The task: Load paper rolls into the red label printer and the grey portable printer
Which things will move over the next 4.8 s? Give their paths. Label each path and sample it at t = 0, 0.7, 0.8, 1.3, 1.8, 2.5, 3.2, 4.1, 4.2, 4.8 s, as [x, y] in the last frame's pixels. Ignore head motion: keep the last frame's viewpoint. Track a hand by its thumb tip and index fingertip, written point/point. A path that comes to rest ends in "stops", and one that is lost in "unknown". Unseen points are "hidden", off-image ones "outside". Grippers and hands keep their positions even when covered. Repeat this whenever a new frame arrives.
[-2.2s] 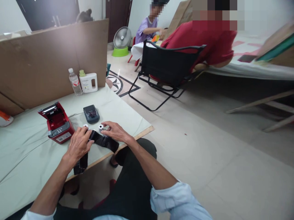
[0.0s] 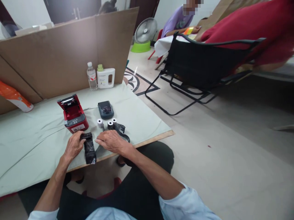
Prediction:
wide black paper roll: [87, 137] [81, 137] [81, 137] [72, 134] [71, 117] [72, 118] [72, 118] [73, 121] stops
left hand: [84, 139]/[86, 134] [80, 140]/[79, 134] [79, 141]/[78, 135] [71, 138]/[71, 133] [69, 118]/[70, 114] [70, 119]/[73, 115] [70, 118]/[72, 116] [72, 120]/[74, 119] [72, 121]/[75, 119] [72, 118]/[74, 115]
right hand: [95, 141]/[99, 143] [86, 141]/[93, 148] [84, 142]/[92, 149] [78, 149]/[79, 145] [75, 129]/[74, 126] [78, 127]/[75, 125] [77, 126]/[75, 124] [79, 129]/[76, 127] [79, 128]/[77, 127] [78, 125]/[77, 123]

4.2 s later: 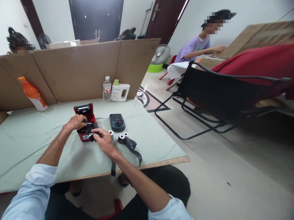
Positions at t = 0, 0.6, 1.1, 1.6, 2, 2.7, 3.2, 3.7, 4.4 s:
red label printer: [86, 123] [86, 123] [87, 124] [88, 126] [87, 126] [87, 126] [86, 126] [86, 126] [52, 133]
left hand: [84, 125]/[87, 124] [85, 123]/[87, 120] [78, 114]/[77, 105] [82, 130]/[81, 119] [83, 136]/[82, 124] [83, 135]/[81, 124] [84, 135]/[82, 125] [85, 136]/[80, 123] [51, 142]/[45, 129]
right hand: [93, 134]/[90, 133] [92, 131]/[90, 129] [91, 134]/[91, 133] [92, 135]/[91, 133] [93, 136]/[91, 133] [95, 132]/[95, 125] [91, 135]/[91, 122] [93, 135]/[93, 122] [57, 142]/[60, 133]

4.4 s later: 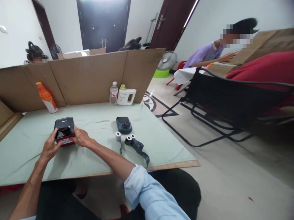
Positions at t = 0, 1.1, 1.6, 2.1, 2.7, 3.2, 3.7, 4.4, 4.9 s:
grey portable printer: [124, 125] [126, 122] [115, 114] [97, 127] stops
left hand: [64, 139]/[58, 128] [122, 128]/[118, 117] [113, 123]/[111, 109] [98, 134]/[92, 121] [110, 144]/[113, 135] [120, 139]/[123, 131] [94, 127]/[93, 120] [95, 129]/[94, 122] [94, 126]/[92, 119]
right hand: [69, 139]/[71, 132] [129, 121]/[130, 126] unknown

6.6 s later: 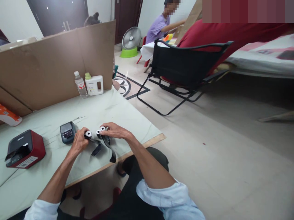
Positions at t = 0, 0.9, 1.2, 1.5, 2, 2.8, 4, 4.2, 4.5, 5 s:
black-wrapped white paper roll: [102, 130] [98, 137] [98, 138] [98, 138] [98, 138] [98, 138] [98, 138] [98, 138] [98, 138] hidden
left hand: [86, 138]/[89, 134] [92, 141]/[93, 132] [90, 142]/[92, 131] [78, 143]/[81, 135] [64, 132]/[62, 124] [68, 139]/[68, 131] [67, 144]/[67, 134] [66, 143]/[64, 132] [63, 136]/[65, 129] [64, 135]/[66, 127]
right hand: [99, 133]/[100, 132] [96, 130]/[94, 129] [97, 128]/[95, 129] [98, 126]/[97, 128] [75, 141]/[72, 129] [79, 144]/[73, 135] [77, 144]/[72, 140] [77, 144]/[72, 136] [75, 144]/[73, 133] [74, 142]/[73, 133]

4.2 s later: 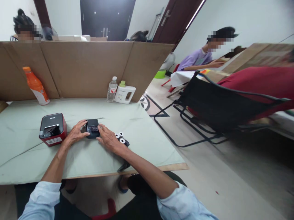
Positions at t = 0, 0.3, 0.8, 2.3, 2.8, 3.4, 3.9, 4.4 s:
left hand: [89, 133]/[88, 122] [86, 125]/[87, 120] [86, 125]/[89, 119] [86, 126]/[89, 118] [86, 127]/[88, 118] [86, 126]/[88, 117] [87, 125]/[90, 117] [88, 124]/[90, 117]
right hand: [98, 138]/[96, 128] [96, 137]/[96, 127] [96, 135]/[96, 126] [96, 135]/[96, 126] [95, 134]/[96, 127] [95, 131]/[95, 121] [96, 133]/[93, 127] [97, 133]/[93, 128]

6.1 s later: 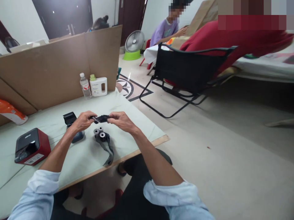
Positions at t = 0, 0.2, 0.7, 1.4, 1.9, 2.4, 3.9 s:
white paper roll with dark tail: [96, 132] [97, 131] [97, 130] [90, 133] hidden hidden hidden
black-wrapped white paper roll: [102, 136] [102, 136] [102, 136] [102, 136] [96, 137] [98, 141] [98, 141]
slim white paper roll: [101, 129] [101, 129] [101, 129] [101, 129] [101, 129] [101, 129] [74, 129]
small black paper roll: [100, 119] [110, 124] [109, 128] stops
left hand: [92, 120]/[98, 118] [104, 123]/[111, 124] [99, 133]/[98, 124] [94, 136]/[94, 131] [97, 139]/[98, 138] [96, 130]/[101, 124] [69, 131]/[71, 128]
right hand: [108, 120]/[108, 122] [117, 126]/[119, 128] [116, 130]/[116, 131] [114, 126]/[114, 127] [114, 124]/[114, 125] [113, 124]/[113, 124] [78, 130]/[74, 130]

